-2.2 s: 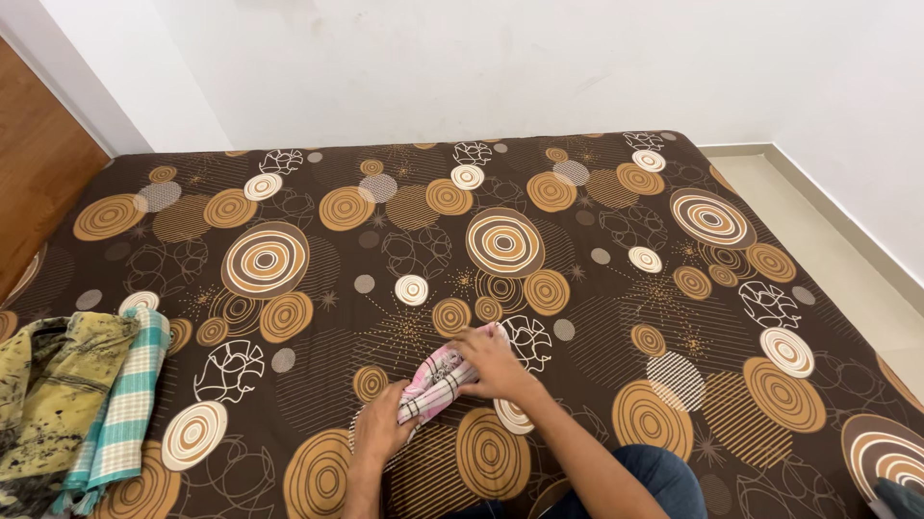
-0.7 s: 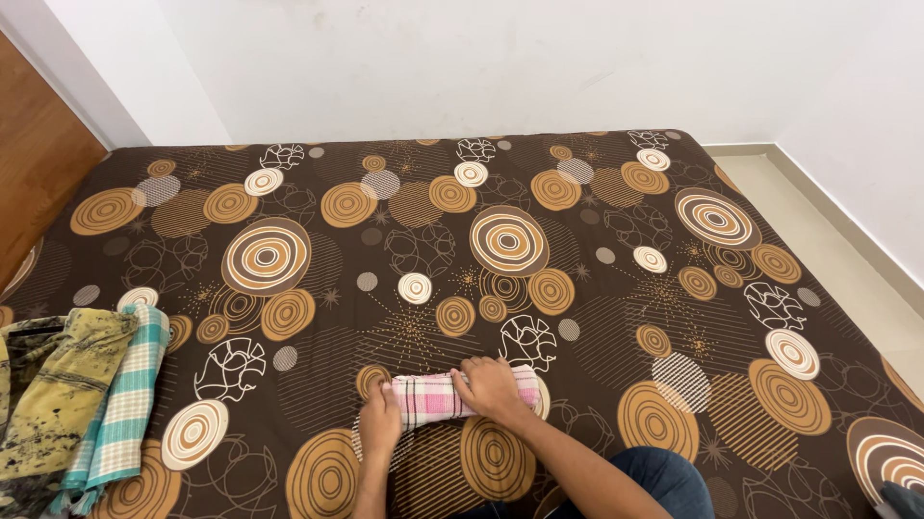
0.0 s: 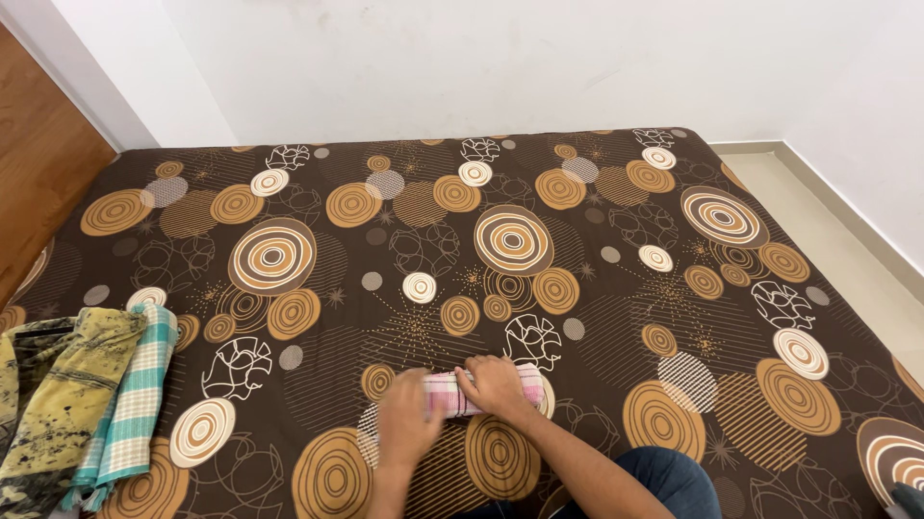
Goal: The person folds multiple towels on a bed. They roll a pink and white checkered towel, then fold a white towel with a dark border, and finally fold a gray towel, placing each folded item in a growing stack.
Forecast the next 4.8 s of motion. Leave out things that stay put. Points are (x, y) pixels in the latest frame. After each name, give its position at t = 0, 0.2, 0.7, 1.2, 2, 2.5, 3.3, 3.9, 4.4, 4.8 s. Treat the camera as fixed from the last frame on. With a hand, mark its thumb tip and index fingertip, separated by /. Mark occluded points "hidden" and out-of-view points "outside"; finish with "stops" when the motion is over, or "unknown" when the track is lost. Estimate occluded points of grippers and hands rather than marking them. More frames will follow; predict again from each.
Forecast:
pink and white checkered towel: (462, 394) (463, 391) (462, 391) (471, 395) (454, 381) (361, 378) (162, 378) (156, 382) (160, 381) (167, 383)
left hand: (440, 397)/(422, 370) (462, 403)/(450, 369) (451, 386)/(437, 369) (445, 379)/(427, 385) (459, 401)/(423, 382) (370, 374)/(334, 354) (192, 394)/(128, 396) (182, 389)/(188, 339) (201, 386)/(198, 356) (213, 389)/(210, 356)
right hand: (457, 372)/(470, 375) (462, 375)/(470, 373) (463, 371)/(474, 379) (509, 359)/(526, 375) (489, 343)/(495, 324) (483, 346)/(489, 342) (465, 360)/(477, 349) stops

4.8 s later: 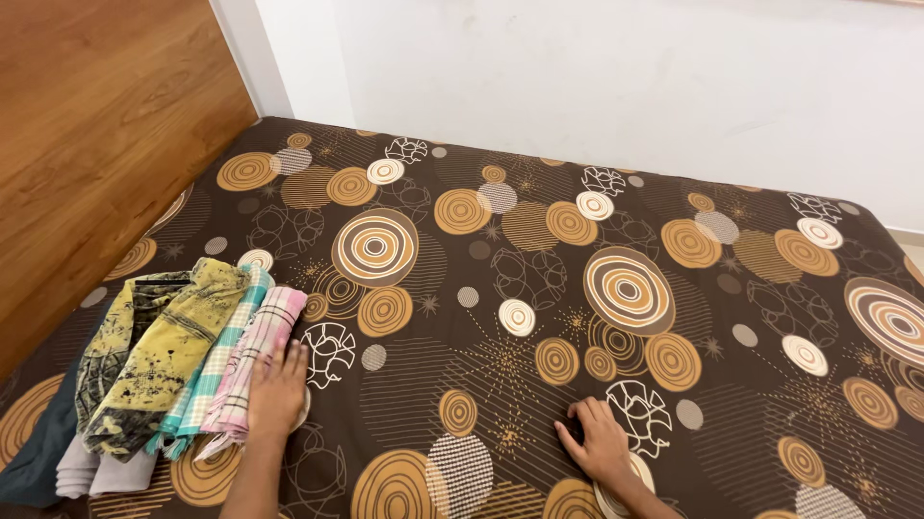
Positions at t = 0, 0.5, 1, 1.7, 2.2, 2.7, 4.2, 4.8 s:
white scalloped towel with dark gray backing: hidden hidden hidden outside outside outside outside (634, 382)
left hand: (299, 377)/(304, 344) (344, 478)/(329, 441) outside (529, 515)/(536, 434) unknown
right hand: (558, 424)/(573, 417) (565, 428)/(578, 421) (562, 433)/(574, 419) outside/(732, 482) outside outside outside (890, 388)/(921, 368)

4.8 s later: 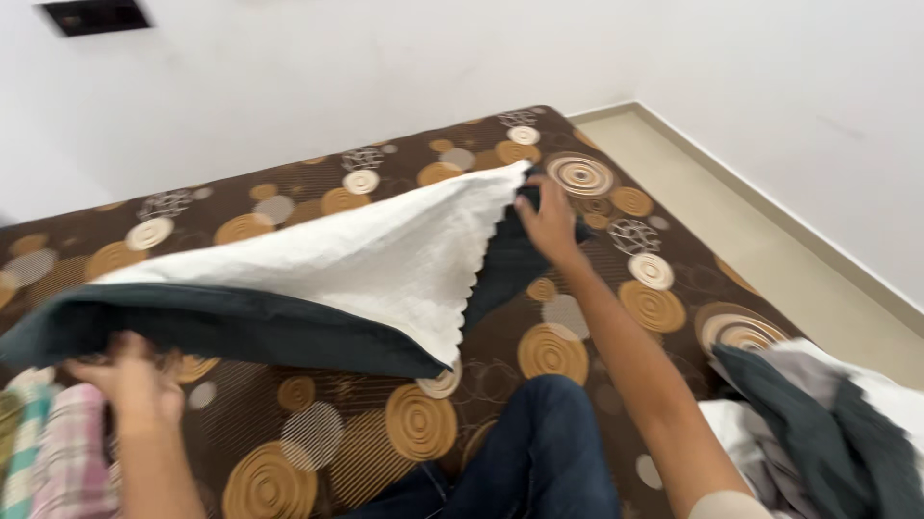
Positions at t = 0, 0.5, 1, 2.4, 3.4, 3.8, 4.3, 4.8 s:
white scalloped towel with dark gray backing: (339, 281) (335, 301) (325, 308) (331, 178) (326, 295) (319, 298) (318, 292) (316, 291)
left hand: (143, 345)/(86, 350) (296, 413)/(282, 400) (300, 399)/(272, 382) (78, 259)/(74, 257) (228, 465)/(227, 451) (218, 457)/(214, 456) (197, 448)/(189, 452) (196, 449)/(191, 451)
right hand: (517, 209)/(525, 189) (430, 333)/(432, 313) (422, 337)/(406, 328) (522, 167)/(515, 153) (522, 309)/(515, 311) (507, 299)/(507, 294) (500, 286)/(504, 279) (501, 280)/(507, 273)

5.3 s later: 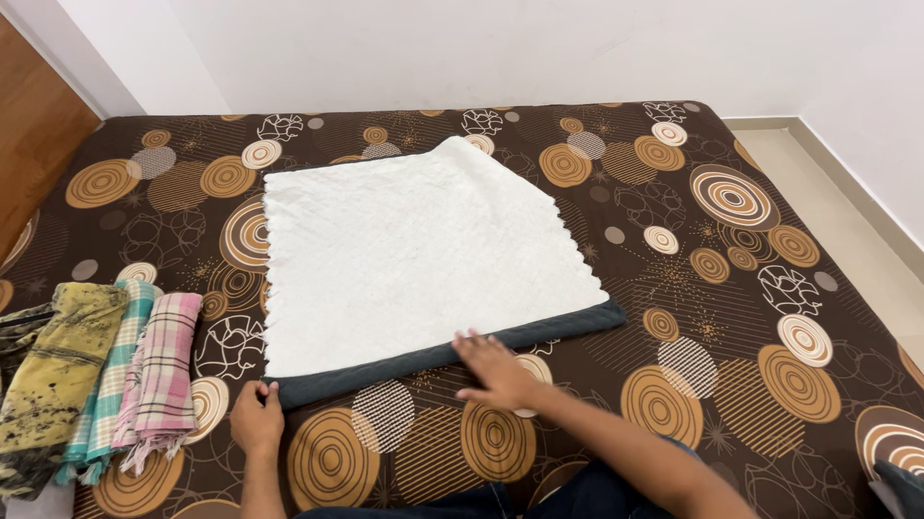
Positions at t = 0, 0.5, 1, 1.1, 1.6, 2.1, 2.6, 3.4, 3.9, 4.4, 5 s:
left hand: (273, 384)/(264, 395) (417, 388)/(402, 355) (365, 378)/(350, 347) (401, 383)/(388, 353) (414, 389)/(402, 358) (412, 387)/(404, 357) (384, 384)/(391, 360) (359, 406)/(365, 386) (288, 386)/(278, 383) (270, 371)/(260, 375) (284, 364)/(260, 366)
right hand: (463, 389)/(463, 338) (440, 404)/(448, 352) (440, 401)/(443, 353) (439, 400)/(442, 350) (521, 365)/(529, 320) (589, 341)/(584, 309) (607, 328)/(591, 314) (617, 373)/(607, 348) (613, 327)/(610, 320) (607, 311)/(611, 316) (505, 359)/(505, 315)

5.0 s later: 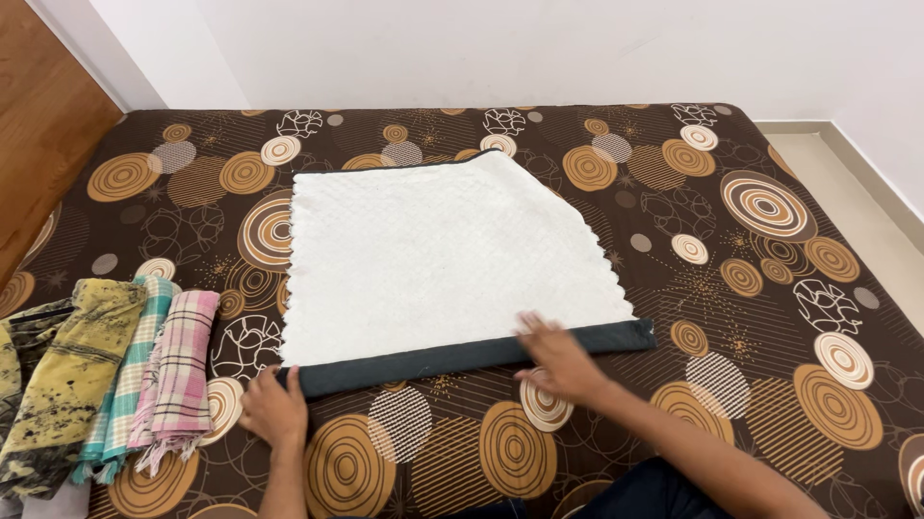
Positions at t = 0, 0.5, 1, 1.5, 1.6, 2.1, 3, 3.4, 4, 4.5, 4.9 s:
left hand: (296, 367)/(271, 368) (341, 365)/(328, 351) (392, 362)/(389, 362) (376, 353)/(374, 351) (394, 362)/(392, 360) (427, 367)/(425, 365) (424, 368)/(423, 365) (340, 348)/(342, 364) (302, 361)/(288, 355) (434, 377)/(415, 338) (431, 380)/(411, 341)
right hand: (520, 371)/(521, 325) (457, 396)/(453, 350) (460, 391)/(453, 348) (460, 392)/(451, 349) (460, 392)/(451, 349) (461, 391)/(452, 349) (459, 391)/(450, 349) (459, 393)/(451, 350) (461, 392)/(454, 349) (467, 391)/(465, 346) (601, 360)/(601, 322)

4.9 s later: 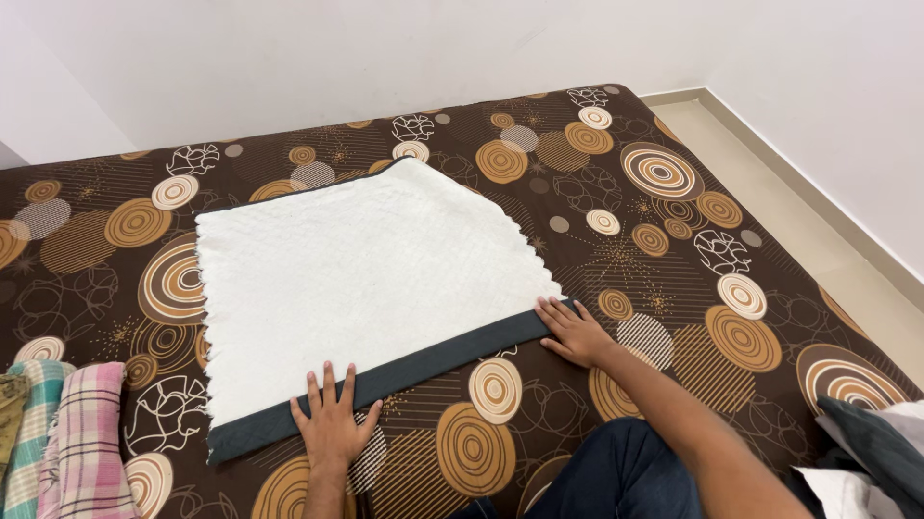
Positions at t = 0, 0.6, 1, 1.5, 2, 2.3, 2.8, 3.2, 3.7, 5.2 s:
white scalloped towel with dark gray backing: (367, 293) (370, 289) (378, 304) (388, 294) (371, 294) (372, 293) (374, 292) (383, 282) (382, 285) (390, 288)
left hand: (378, 401)/(350, 366) (332, 413)/(322, 375) (251, 460)/(271, 423) (355, 320)/(336, 295) (356, 310)/(337, 287) (355, 310)/(336, 285) (355, 308)/(337, 284) (355, 310)/(337, 285) (355, 309)/(336, 283) (246, 439)/(237, 432)
right hand: (538, 342)/(532, 305) (565, 319)/(548, 304) (585, 342)/(570, 330) (534, 212)/(534, 226) (429, 219)/(439, 227) (388, 250)/(393, 244) (403, 251)/(402, 249) (493, 201)/(505, 182) (457, 242)/(462, 215) (447, 365)/(445, 358)

